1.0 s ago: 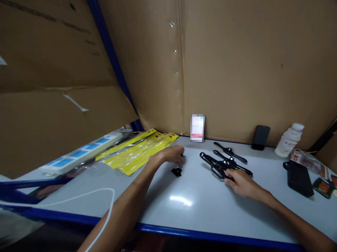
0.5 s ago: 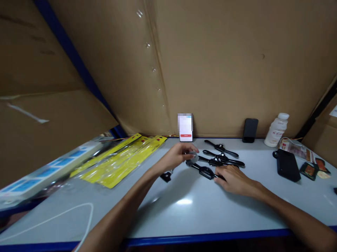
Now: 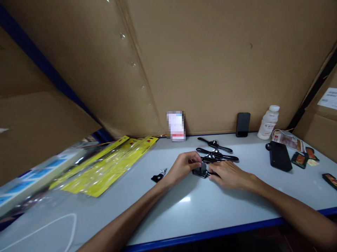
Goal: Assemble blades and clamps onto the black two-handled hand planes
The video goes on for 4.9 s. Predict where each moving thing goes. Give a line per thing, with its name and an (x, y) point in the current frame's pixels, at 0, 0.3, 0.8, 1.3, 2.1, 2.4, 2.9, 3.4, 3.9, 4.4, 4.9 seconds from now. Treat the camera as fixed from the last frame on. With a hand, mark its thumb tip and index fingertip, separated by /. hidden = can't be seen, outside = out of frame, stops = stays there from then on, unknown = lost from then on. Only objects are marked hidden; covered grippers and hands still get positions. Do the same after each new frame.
slotted steel blade: (202, 167) (200, 168) (196, 167) (200, 168) (199, 156) (203, 167) (205, 170) stops
left hand: (202, 165)/(201, 164) (200, 163)/(203, 163) (198, 160)/(200, 161) (206, 161)/(205, 162) (199, 155)/(198, 159) (201, 163)/(205, 164) (202, 167)/(204, 171) (203, 166)/(204, 170) (171, 154)/(174, 157) (155, 182)/(154, 175) (155, 184)/(155, 178)
right hand: (211, 176)/(211, 176) (211, 175)/(211, 175) (211, 176)/(212, 175) (205, 174)/(206, 169) (213, 175)/(215, 173) (217, 172)/(215, 171) (219, 169)/(216, 172) (218, 172)/(215, 172) (215, 172)/(215, 169) stops

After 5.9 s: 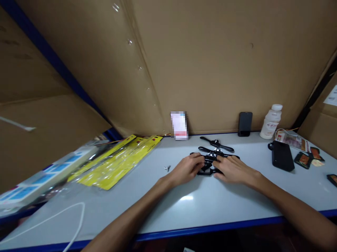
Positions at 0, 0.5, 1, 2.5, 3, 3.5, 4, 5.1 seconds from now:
silver thumb screw: (167, 168) (167, 168) (167, 168) (206, 166) (205, 165) hidden hidden hidden
left hand: (203, 163)/(202, 169) (205, 166)/(203, 171) (165, 158)/(165, 161) (201, 165)/(203, 171) (201, 166)/(202, 171) (202, 166)/(201, 173) (201, 164)/(204, 169) (198, 165)/(204, 169)
right hand: (215, 173)/(216, 168) (215, 174)/(215, 168) (217, 173)/(217, 169) (216, 172)/(214, 170) (217, 172)/(213, 170) (216, 172)/(213, 170) (212, 172)/(210, 171) (208, 171)/(204, 171)

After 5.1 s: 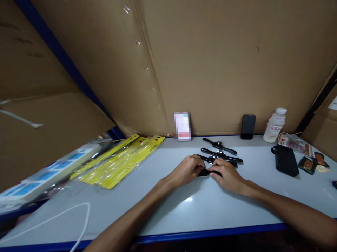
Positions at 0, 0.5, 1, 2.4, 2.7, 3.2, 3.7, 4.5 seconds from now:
left hand: (201, 167)/(206, 171) (201, 167)/(207, 167) (201, 166)/(206, 167) (199, 167)/(208, 167) (201, 167)/(207, 166) (203, 164)/(204, 165) (204, 162)/(203, 165) (202, 168)/(210, 169)

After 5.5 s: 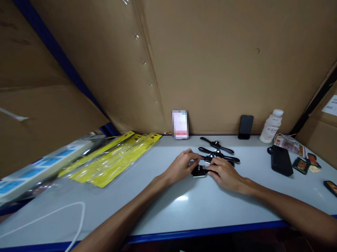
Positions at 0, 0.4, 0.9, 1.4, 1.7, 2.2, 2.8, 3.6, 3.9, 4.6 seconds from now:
left hand: (199, 160)/(205, 161) (198, 159)/(202, 161) (196, 171)/(196, 169) (198, 171)/(199, 168) (196, 171)/(199, 167) (200, 167)/(205, 170) (197, 169)/(194, 170) (203, 166)/(204, 164) (202, 167)/(201, 166) (197, 164)/(194, 170)
right hand: (209, 172)/(205, 172) (209, 172)/(205, 172) (212, 171)/(205, 165) (212, 171)/(206, 167) (212, 171)/(206, 167) (212, 171)/(206, 168) stops

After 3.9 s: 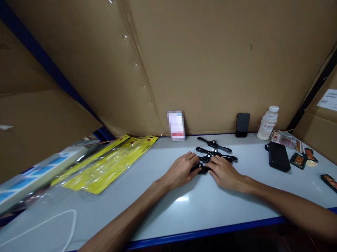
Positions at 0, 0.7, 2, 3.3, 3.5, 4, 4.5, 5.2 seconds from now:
black two-handled hand plane: (201, 169) (200, 170) (201, 169) (199, 170) (199, 170) (200, 171) (207, 167) (211, 157)
black clamp plate: (202, 169) (200, 169) (202, 169) (200, 170) (200, 169) (201, 170) (207, 166) (211, 156)
black two-handled hand plane: (213, 144) (213, 144) (213, 144) (213, 144) (213, 144) (214, 144) (225, 148) (205, 168)
left hand: (199, 167)/(198, 166) (194, 165)/(191, 171) (200, 167)/(199, 166) (197, 167)/(201, 171) (197, 165)/(203, 167) (197, 168)/(197, 168) (201, 167)/(206, 161) (198, 158)/(196, 163)
right hand: (209, 170)/(206, 169) (209, 170)/(205, 170) (209, 171)/(206, 170) (209, 171)/(206, 171) (208, 173)/(205, 172) (223, 149)/(222, 148) (230, 153)/(234, 156) (211, 174)/(216, 177)

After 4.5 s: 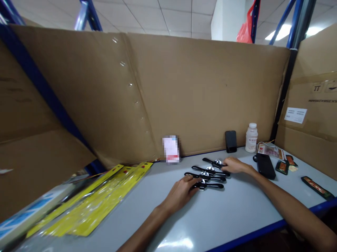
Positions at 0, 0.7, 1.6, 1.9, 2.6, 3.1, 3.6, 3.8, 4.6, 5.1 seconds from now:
black two-handled hand plane: (202, 185) (206, 174) stops
black clamp plate: (202, 185) (206, 174) stops
black two-handled hand plane: (217, 165) (200, 187) (197, 197) (202, 202) (202, 205) (197, 199) (197, 198) (196, 197) stops
left hand: (196, 187)/(202, 180) (193, 178)/(191, 183) (198, 194)/(194, 194) (198, 201)/(196, 203) (200, 201)/(196, 203) (193, 192)/(193, 194) (194, 195)/(193, 200) (193, 192)/(195, 197) (194, 194)/(195, 198) (196, 194)/(193, 199)
right hand: (223, 169)/(227, 170) (207, 192)/(212, 195) (210, 191)/(208, 195) (209, 189)/(208, 194) (211, 194)/(212, 194) (203, 207)/(204, 204) (203, 204)/(204, 201) (203, 202)/(204, 200) stops

